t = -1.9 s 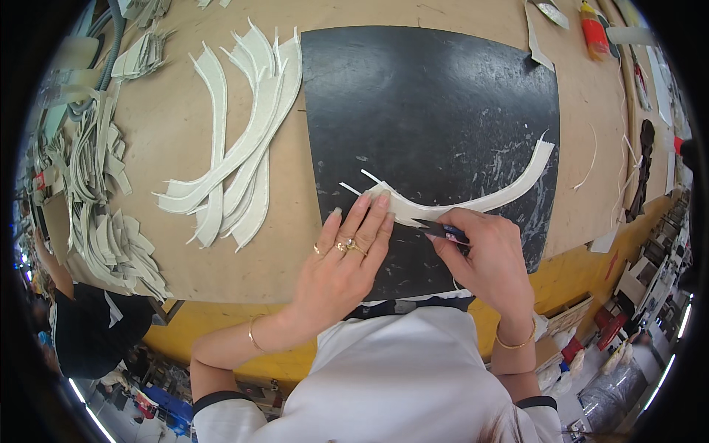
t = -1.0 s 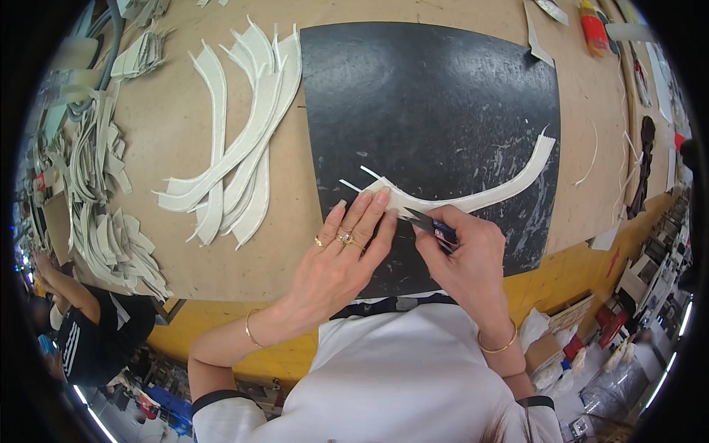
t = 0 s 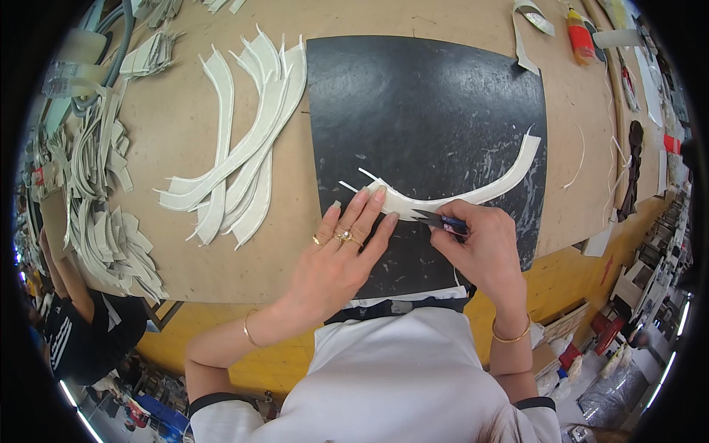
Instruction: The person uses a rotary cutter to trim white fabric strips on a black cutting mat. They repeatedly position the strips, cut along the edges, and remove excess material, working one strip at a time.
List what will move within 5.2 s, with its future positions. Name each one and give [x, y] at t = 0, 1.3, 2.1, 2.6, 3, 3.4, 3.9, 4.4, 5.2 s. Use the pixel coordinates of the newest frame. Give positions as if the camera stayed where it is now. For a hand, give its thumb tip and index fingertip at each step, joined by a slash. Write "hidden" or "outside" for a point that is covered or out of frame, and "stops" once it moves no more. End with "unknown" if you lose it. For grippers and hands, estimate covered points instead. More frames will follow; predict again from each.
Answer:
curved white fabric strip: [461, 202] [453, 208] [419, 203] [420, 203] [415, 201] stops
blue-handled thread snips: [441, 221] [443, 220] [392, 217] [367, 239] [405, 214] [404, 213] [405, 205] [402, 205] [429, 213]
left hand: [354, 251]/[390, 218] [379, 253]/[412, 223] [356, 255]/[366, 216] [351, 256]/[367, 215] [344, 254]/[363, 215] [339, 253]/[364, 216] [350, 249]/[373, 213] [378, 247]/[376, 206] [377, 251]/[377, 209]
right hand: [438, 229]/[441, 216] [438, 227]/[445, 223] [395, 225]/[400, 214] [390, 243]/[390, 228] [406, 221]/[410, 208] [404, 218]/[410, 209] [403, 214]/[413, 211] [403, 213]/[412, 209] [423, 217]/[429, 206]

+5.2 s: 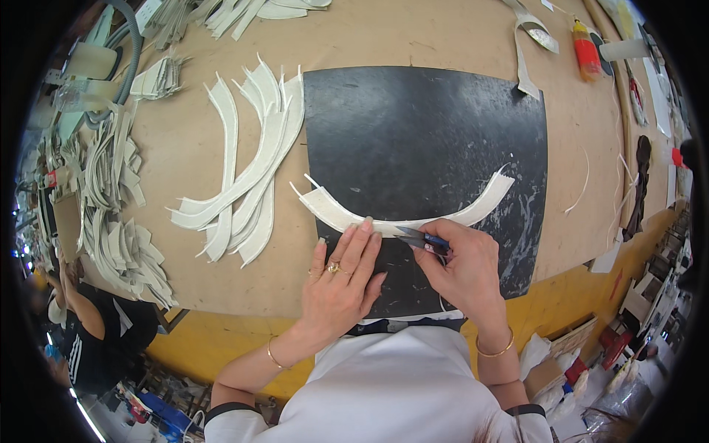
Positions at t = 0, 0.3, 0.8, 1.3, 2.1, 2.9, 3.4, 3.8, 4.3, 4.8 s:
curved white fabric strip: [410, 227] [409, 227] [389, 218] [382, 217] [382, 215] [360, 207] [348, 202] [347, 198] [347, 199] [348, 205]
blue-handled thread snips: [424, 240] [424, 238] [392, 224] [428, 224] [428, 224] [439, 223] [415, 221] [432, 229] [429, 232] [427, 240]
left hand: [375, 273]/[375, 235] [375, 274]/[383, 240] [353, 255]/[351, 218] [379, 264]/[370, 223] [396, 263]/[401, 227] [379, 259]/[395, 222] [368, 258]/[390, 225] [365, 262]/[383, 222] [363, 266]/[384, 224] [371, 268]/[390, 233]
right hand: [418, 244]/[425, 234] [420, 243]/[424, 237] [389, 232]/[399, 226] [421, 228]/[430, 226] [423, 230]/[429, 226] [432, 229]/[437, 223] [408, 227]/[426, 234] [435, 239]/[440, 231] [405, 260]/[425, 235] [407, 247]/[421, 238]

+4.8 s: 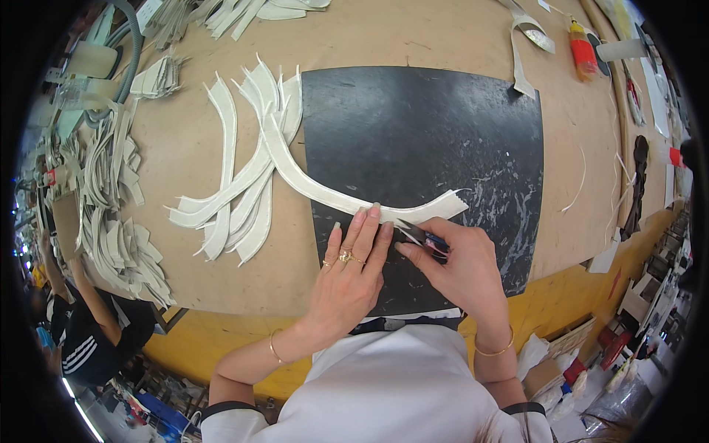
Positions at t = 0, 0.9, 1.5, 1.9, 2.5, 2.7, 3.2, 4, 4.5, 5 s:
curved white fabric strip: [346, 204] [345, 207] [341, 204] [340, 210] [341, 213] [342, 213] [337, 212] [335, 215] [333, 216] [328, 216]
blue-handled thread snips: [423, 238] [441, 226] [428, 211] [428, 217] [443, 208] [438, 202] [433, 205] [446, 188] [440, 186] [435, 187]
left hand: [368, 266]/[387, 231] [374, 267]/[399, 229] [377, 257]/[405, 223] [391, 265]/[405, 222] [394, 254]/[406, 224] [400, 249]/[415, 221] [413, 260]/[412, 215] [407, 250]/[415, 210] [418, 247]/[423, 208] [428, 244]/[421, 201]
right hand: [403, 246]/[418, 237] [430, 230]/[435, 226] [427, 220]/[433, 219] [429, 226]/[434, 218] [438, 217]/[442, 210] [440, 215]/[447, 208] [435, 213]/[440, 211] [451, 200]/[453, 192] [449, 199]/[451, 192] [447, 196]/[446, 183]

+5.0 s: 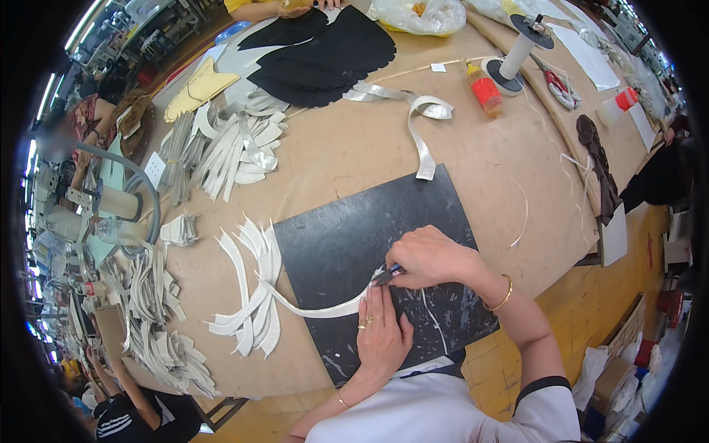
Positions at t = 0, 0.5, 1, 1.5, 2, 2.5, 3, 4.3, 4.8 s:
curved white fabric strip: [318, 313] [321, 314] [322, 315] [322, 315] [333, 307] [330, 309] [330, 308] [331, 327] [330, 327]
blue-handled thread snips: [389, 274] [391, 263] [392, 271] [393, 262] [439, 185] [405, 273] [416, 249] [431, 270] [440, 260]
thin white fabric trimming: [429, 310] [429, 310] [429, 310] [429, 310] [413, 233] [375, 238] stops
left hand: [402, 316]/[383, 287] [396, 316]/[383, 286] [394, 320]/[384, 289] [392, 310]/[387, 276] [393, 297]/[391, 269] [397, 328]/[377, 297] [396, 326]/[381, 295] [391, 301]/[377, 290] [395, 303]/[382, 292]
right hand: [399, 277]/[398, 267] [397, 272]/[396, 256] [406, 272]/[407, 263] [400, 269]/[401, 253] [438, 196]/[444, 181] [384, 292]/[401, 266] [399, 253]/[406, 237] [417, 271]/[438, 267] [427, 266]/[438, 264]

